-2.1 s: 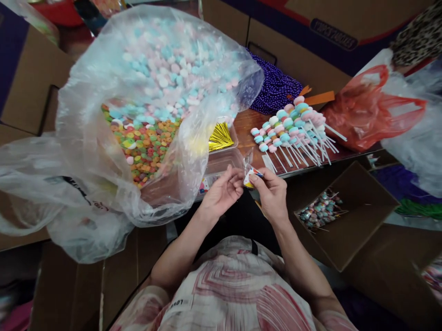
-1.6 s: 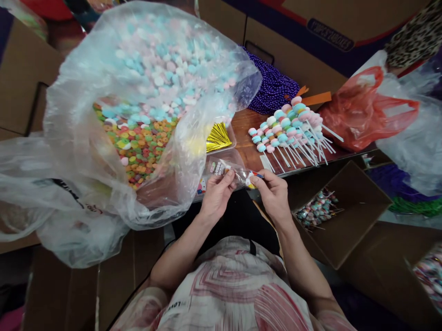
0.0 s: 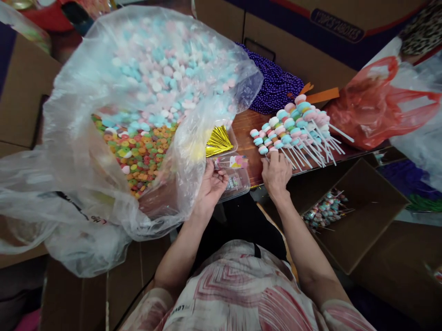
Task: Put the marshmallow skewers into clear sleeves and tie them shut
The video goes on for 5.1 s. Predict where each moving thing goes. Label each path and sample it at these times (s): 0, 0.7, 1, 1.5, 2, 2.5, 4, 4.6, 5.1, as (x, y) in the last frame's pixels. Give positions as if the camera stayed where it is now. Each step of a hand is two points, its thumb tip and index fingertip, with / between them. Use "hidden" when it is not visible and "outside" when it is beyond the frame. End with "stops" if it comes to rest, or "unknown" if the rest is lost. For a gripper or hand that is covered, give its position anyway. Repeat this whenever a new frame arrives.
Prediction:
clear printed sleeve: (229, 163) (226, 162) (228, 171) (223, 170) (224, 172) (222, 169) (215, 168) stops
pastel marshmallow skewer: hidden (261, 170) (254, 181) (245, 179) (236, 178) (231, 175) (230, 177) (226, 176) (221, 170)
left hand: (212, 157)/(213, 162) (210, 161)/(210, 163) (211, 157)/(211, 162) (207, 153)/(214, 159) (230, 168)/(229, 168) (231, 169)/(232, 167) (209, 155)/(214, 158) (214, 160)/(218, 163) (225, 164)/(228, 169)
right hand: (265, 158)/(266, 157) (280, 184)/(277, 188) (276, 189)/(273, 192) (264, 189)/(261, 193) (253, 191)/(249, 196) (247, 189)/(245, 195) (247, 190)/(245, 193) (243, 190)/(240, 198) (236, 186)/(233, 192)

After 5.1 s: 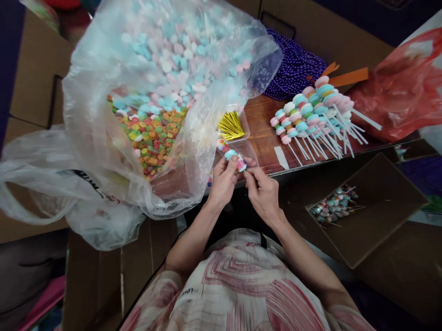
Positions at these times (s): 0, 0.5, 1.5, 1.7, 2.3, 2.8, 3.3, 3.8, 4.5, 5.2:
clear printed sleeve: (230, 154) (229, 152) (210, 152) (196, 142) (196, 137) (220, 133) (246, 139) (247, 148) (247, 145) (274, 169)
pastel marshmallow skewer: (232, 156) (227, 150) (210, 151) (196, 141) (196, 136) (220, 133) (246, 139) (247, 148) (247, 145) (273, 173)
gold twist tie: hidden hidden hidden hidden hidden (220, 148) (241, 160) (243, 171) (246, 170) (286, 181)
left hand: (237, 150)/(239, 156) (238, 153)/(243, 158) (216, 157)/(224, 152) (197, 148)/(198, 160) (200, 152)/(197, 149) (219, 146)/(212, 151) (241, 160)/(235, 162) (248, 165)/(240, 173) (251, 161)/(243, 166) (272, 168)/(273, 187)
right hand: (247, 174)/(244, 180) (242, 177)/(241, 185) (221, 162)/(229, 179) (212, 165)/(221, 175) (221, 113)/(219, 119) (225, 135)/(234, 132) (243, 160)/(244, 167) (247, 167)/(251, 173) (250, 170)/(239, 169) (290, 179)/(283, 180)

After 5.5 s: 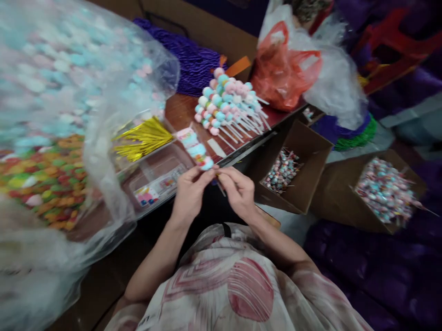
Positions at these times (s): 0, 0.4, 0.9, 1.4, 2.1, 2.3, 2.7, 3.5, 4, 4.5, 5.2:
clear printed sleeve: (196, 150) (275, 163) hidden hidden hidden hidden hidden hidden hidden hidden hidden
pastel marshmallow skewer: (198, 152) (275, 163) hidden hidden hidden hidden hidden hidden hidden hidden hidden
clear printed sleeve: hidden (169, 176) (162, 165) (171, 159) (176, 170) (179, 168) (181, 163) (175, 153) (163, 159) (170, 159) (168, 156)
pink and blue marshmallow skewer: hidden hidden hidden hidden hidden hidden hidden (217, 86) (152, 140) (167, 129) (192, 159)
left hand: (220, 168)/(219, 168) (173, 174)/(177, 174) (161, 170)/(159, 177) (158, 151)/(170, 160) (171, 156)/(177, 168) (163, 157)/(175, 167) (163, 152)/(171, 162) (151, 144)/(157, 151) (154, 149)/(163, 154) (148, 151)/(158, 158) (143, 148)/(152, 154)
right hand: (220, 177)/(213, 179) (260, 166)/(260, 168) (201, 177)/(199, 175) (178, 171)/(179, 172) (192, 159)/(202, 174) (193, 158)/(209, 175) (195, 154)/(209, 172) (241, 101)/(239, 107) (184, 156)/(191, 165) (198, 150)/(198, 158) (223, 168)/(221, 174)

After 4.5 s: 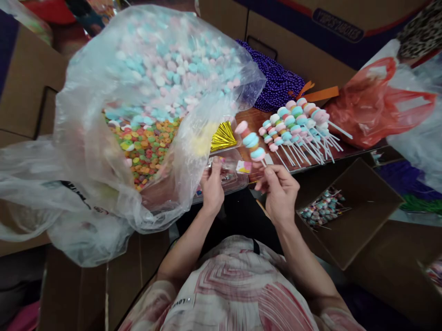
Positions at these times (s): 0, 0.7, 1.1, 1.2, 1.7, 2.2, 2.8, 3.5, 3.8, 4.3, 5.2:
clear printed sleeve: (232, 166) (228, 162) (225, 162) (225, 162) (227, 165) (227, 160) (227, 160) (227, 165) (227, 167) (226, 168) (221, 166)
pink and blue marshmallow skewer: (252, 144) (256, 174) (258, 170) (263, 164) (247, 158) stops
pastel marshmallow skewer: hidden hidden hidden hidden hidden (302, 130) (257, 169) (243, 172) (238, 174) (238, 176) (226, 170)
left hand: (220, 155)/(221, 162) (213, 149)/(215, 156) (212, 152)/(211, 157) (211, 152)/(211, 158) (215, 154)/(213, 156) (215, 150)/(216, 155) (214, 153)/(214, 157) (214, 151)/(222, 156) (217, 150)/(225, 156) (226, 154)/(230, 161) (229, 158)/(234, 165)
right hand: (265, 168)/(261, 174) (278, 190)/(272, 194) (278, 186)/(272, 192) (279, 181)/(274, 188) (280, 152)/(279, 150) (315, 140)/(308, 142) (287, 187)/(282, 190) (268, 193)/(265, 197) (260, 196)/(258, 203) (258, 196)/(255, 204) (245, 194)/(242, 200)

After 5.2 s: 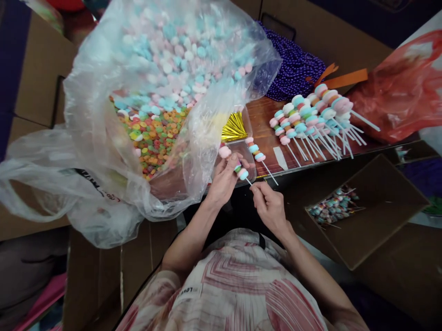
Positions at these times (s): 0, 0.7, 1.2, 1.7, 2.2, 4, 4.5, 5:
pastel marshmallow skewer: (235, 164) (234, 164) (234, 166) (232, 158) (224, 157) hidden hidden hidden
gold twist tie: hidden hidden hidden hidden hidden hidden (244, 123) (245, 141)
left hand: (238, 150)/(243, 158) (221, 140)/(230, 145) (220, 141)/(226, 147) (236, 150)/(242, 159) (233, 155)/(238, 159) (200, 146)/(201, 153) unknown
right hand: (254, 189)/(250, 194) (252, 188)/(247, 190) (255, 183)/(253, 193) (245, 177)/(245, 186) (239, 176)/(237, 183) (247, 124)/(239, 118) (248, 128)/(241, 130) (253, 146)/(250, 151)

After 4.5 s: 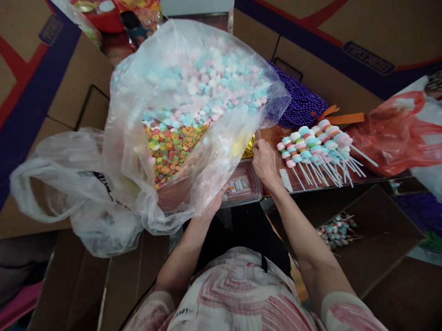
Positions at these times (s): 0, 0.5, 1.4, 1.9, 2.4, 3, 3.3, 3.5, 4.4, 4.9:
clear printed sleeve: hidden hidden (292, 186) (294, 192) (299, 196) (311, 229) (315, 219) (315, 223) hidden hidden
pastel marshmallow skewer: hidden hidden (291, 187) (293, 194) (297, 197) (311, 229) (315, 221) (315, 224) hidden hidden
gold twist tie: (253, 145) (256, 162) (275, 197) (278, 206) (286, 217) (318, 233) (316, 241) (312, 244) hidden hidden
clear printed sleeve: hidden hidden hidden hidden hidden hidden hidden hidden (235, 179) (263, 185)
right hand: (257, 150)/(250, 150) (262, 168)/(259, 171) (282, 203)/(279, 208) (277, 205)/(280, 208) (289, 220)/(282, 213) (320, 236)/(312, 239) (321, 245)/(310, 244) (313, 250)/(306, 250) (271, 213)/(265, 210) (260, 208)/(261, 210)

